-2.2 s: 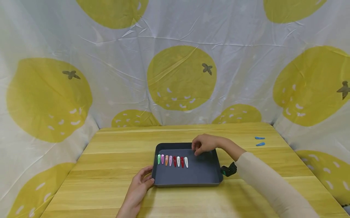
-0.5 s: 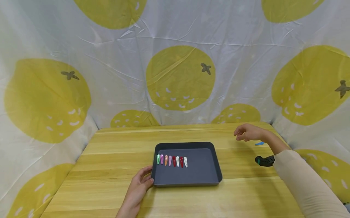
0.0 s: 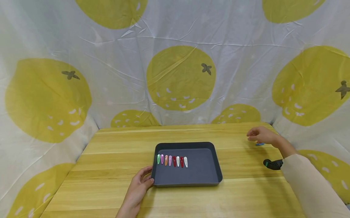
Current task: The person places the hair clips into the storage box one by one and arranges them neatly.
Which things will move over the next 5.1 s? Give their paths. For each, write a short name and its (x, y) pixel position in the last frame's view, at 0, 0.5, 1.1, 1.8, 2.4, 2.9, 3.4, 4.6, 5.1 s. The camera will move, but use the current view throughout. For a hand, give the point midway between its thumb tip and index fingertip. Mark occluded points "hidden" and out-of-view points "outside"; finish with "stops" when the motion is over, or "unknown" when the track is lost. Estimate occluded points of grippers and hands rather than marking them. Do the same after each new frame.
blue snap hair clip: (260, 144) (260, 144) (260, 144) (259, 144) (253, 142) (242, 140) (232, 143) (208, 149) (195, 159)
right hand: (245, 137) (254, 139) (259, 144) (260, 145) (252, 144) (240, 142) (230, 142) (205, 149) (192, 158)

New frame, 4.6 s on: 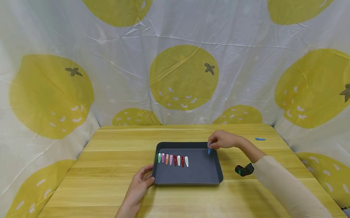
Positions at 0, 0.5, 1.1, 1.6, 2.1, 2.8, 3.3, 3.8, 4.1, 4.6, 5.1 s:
blue snap hair clip: (209, 150) (196, 158) (191, 162) stops
right hand: (206, 150) (193, 157) (187, 161) (187, 161) (188, 156) (200, 148) (210, 142) (229, 135) (241, 134) (252, 135) (254, 139)

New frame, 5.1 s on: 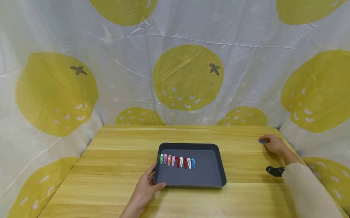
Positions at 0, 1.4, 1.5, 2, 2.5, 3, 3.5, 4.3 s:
blue snap hair clip: (263, 141) (252, 143) (250, 143) (239, 143) (228, 145) (213, 149) (199, 158) (198, 162)
right hand: (259, 142) (248, 142) (246, 142) (235, 142) (224, 144) (209, 148) (197, 157) (194, 160)

